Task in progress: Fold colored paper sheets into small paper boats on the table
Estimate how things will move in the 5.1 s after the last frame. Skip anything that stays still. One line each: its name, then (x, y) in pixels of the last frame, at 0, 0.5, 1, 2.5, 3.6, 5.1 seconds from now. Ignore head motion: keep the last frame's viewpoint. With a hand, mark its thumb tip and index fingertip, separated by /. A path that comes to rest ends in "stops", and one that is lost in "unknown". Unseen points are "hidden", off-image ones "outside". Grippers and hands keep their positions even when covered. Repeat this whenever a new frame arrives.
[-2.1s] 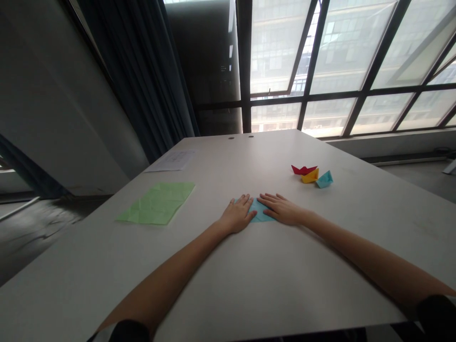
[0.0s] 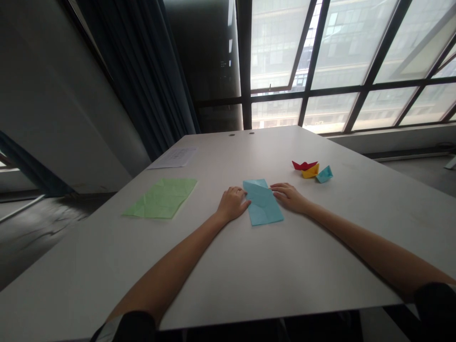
left hand: (250, 201)/(247, 194) (250, 187)/(250, 189) (238, 186)/(238, 180) (238, 194)/(234, 197) (256, 206)/(256, 196) (239, 220)/(246, 198)
right hand: (274, 193)/(268, 190) (263, 209)/(254, 192) (265, 214)/(251, 203) (280, 194)/(280, 192) (263, 208)/(257, 194) (271, 218)/(264, 206)

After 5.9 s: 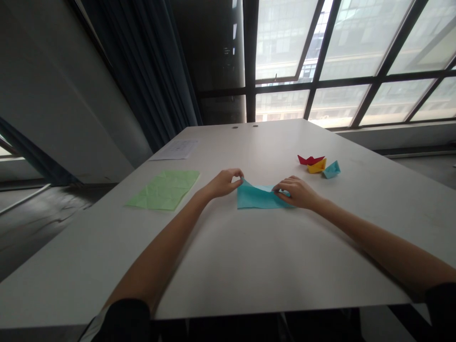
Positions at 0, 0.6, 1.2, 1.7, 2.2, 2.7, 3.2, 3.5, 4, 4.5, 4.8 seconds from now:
light blue paper sheet: (262, 197) (267, 188) (264, 194) (263, 186) (263, 195) (266, 201) (266, 200) (265, 197) (260, 196) (260, 200) (267, 190)
left hand: (243, 182)/(245, 178) (239, 190)/(238, 185) (234, 189)/(236, 186) (230, 189)/(233, 187) (225, 186)/(231, 187) (252, 194)/(254, 195) (266, 208)/(250, 186) (259, 206)/(242, 183) unknown
right hand: (277, 194)/(273, 192) (283, 174)/(284, 177) (286, 190)/(281, 174) (291, 184)/(287, 179) (297, 184)/(286, 185) (274, 195)/(267, 194) (274, 213)/(266, 188) (283, 210)/(274, 183) (281, 203)/(274, 193) (281, 192)/(277, 193) (286, 176)/(284, 179)

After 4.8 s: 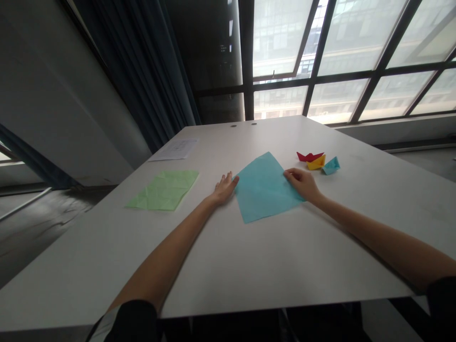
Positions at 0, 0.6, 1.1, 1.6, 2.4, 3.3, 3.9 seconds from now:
light blue paper sheet: (266, 188) (263, 188) (264, 191) (265, 193) (263, 192) (261, 198) (264, 199)
left hand: (239, 177)/(232, 172) (244, 198)/(233, 175) (241, 190)/(237, 182) (241, 192)/(238, 181) (231, 184)/(235, 182) (225, 186)/(234, 187) (265, 203)/(259, 187)
right hand: (285, 174)/(284, 177) (280, 190)/(276, 185) (276, 201)/(277, 196) (283, 187)/(284, 178) (287, 180)/(284, 179) (294, 185)/(282, 187) (270, 205)/(263, 189)

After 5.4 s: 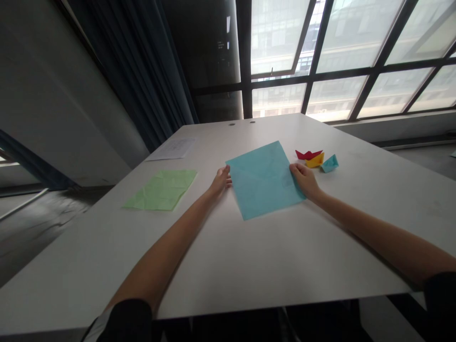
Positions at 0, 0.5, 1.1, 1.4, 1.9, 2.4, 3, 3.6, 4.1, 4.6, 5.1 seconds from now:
light blue paper sheet: (265, 180) (263, 181) (262, 184) (262, 187) (261, 188) (262, 188) (271, 209) (265, 201) (265, 186) (260, 188) (260, 185)
right hand: (290, 166)/(290, 173) (288, 169)/(288, 162) (279, 178)/(275, 174) (278, 180)/(275, 173) (278, 178)/(275, 174) (283, 170)/(279, 169) (279, 181)/(268, 175) (282, 178)/(277, 172) (283, 172)/(281, 168) (278, 179)/(275, 174) (276, 179)/(272, 175)

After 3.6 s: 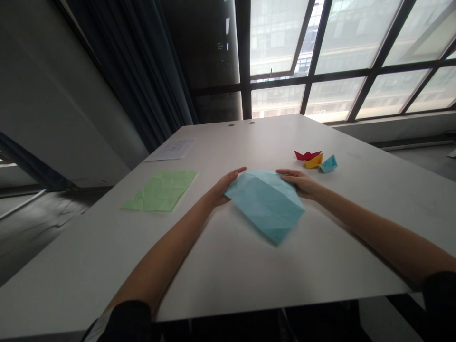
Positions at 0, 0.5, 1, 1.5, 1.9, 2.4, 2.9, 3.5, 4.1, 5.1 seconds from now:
light blue paper sheet: (265, 201) (265, 186) (260, 188) (259, 185) (262, 187) (265, 197) (271, 192) (259, 184) (257, 187) (262, 192)
left hand: (240, 174)/(246, 170) (248, 182)/(248, 177) (247, 180)/(245, 172) (249, 179)/(247, 174) (252, 180)/(250, 178) (257, 183)/(255, 179) (265, 188)/(265, 194) (253, 180)/(249, 174) (251, 180)/(246, 176) (260, 198)/(261, 194)
right hand: (281, 178)/(277, 173) (283, 172)/(281, 168) (278, 179)/(275, 174) (276, 180)/(272, 175) (276, 178)/(274, 177) (275, 183)/(274, 184) (275, 178)/(273, 181) (269, 193)/(273, 170) (270, 193)/(272, 171) (273, 189)/(267, 189)

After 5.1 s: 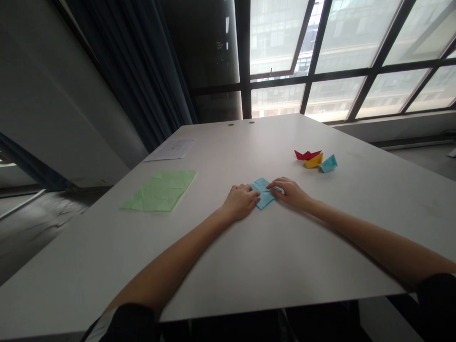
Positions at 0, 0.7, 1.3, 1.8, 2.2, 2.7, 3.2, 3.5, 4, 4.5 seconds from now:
light blue paper sheet: (261, 193) (261, 190) (261, 189) (260, 193) (260, 193) (260, 193) (259, 192) (259, 188) (260, 177) (275, 172)
left hand: (260, 199)/(260, 195) (253, 194)/(248, 184) (252, 193)/(248, 187) (247, 194)/(252, 195) (257, 200)/(260, 194) (253, 196)/(246, 197) (247, 188)/(242, 189) (246, 186)/(242, 179) (247, 179)/(239, 174) (243, 184)/(241, 179)
right hand: (272, 190)/(267, 190) (272, 191)/(269, 183) (272, 191)/(270, 182) (279, 192)/(271, 194) (270, 197)/(263, 195) (271, 196)/(274, 197) (271, 197)/(275, 196) (270, 193)/(270, 177) (268, 188)/(273, 170) (280, 180)/(277, 180)

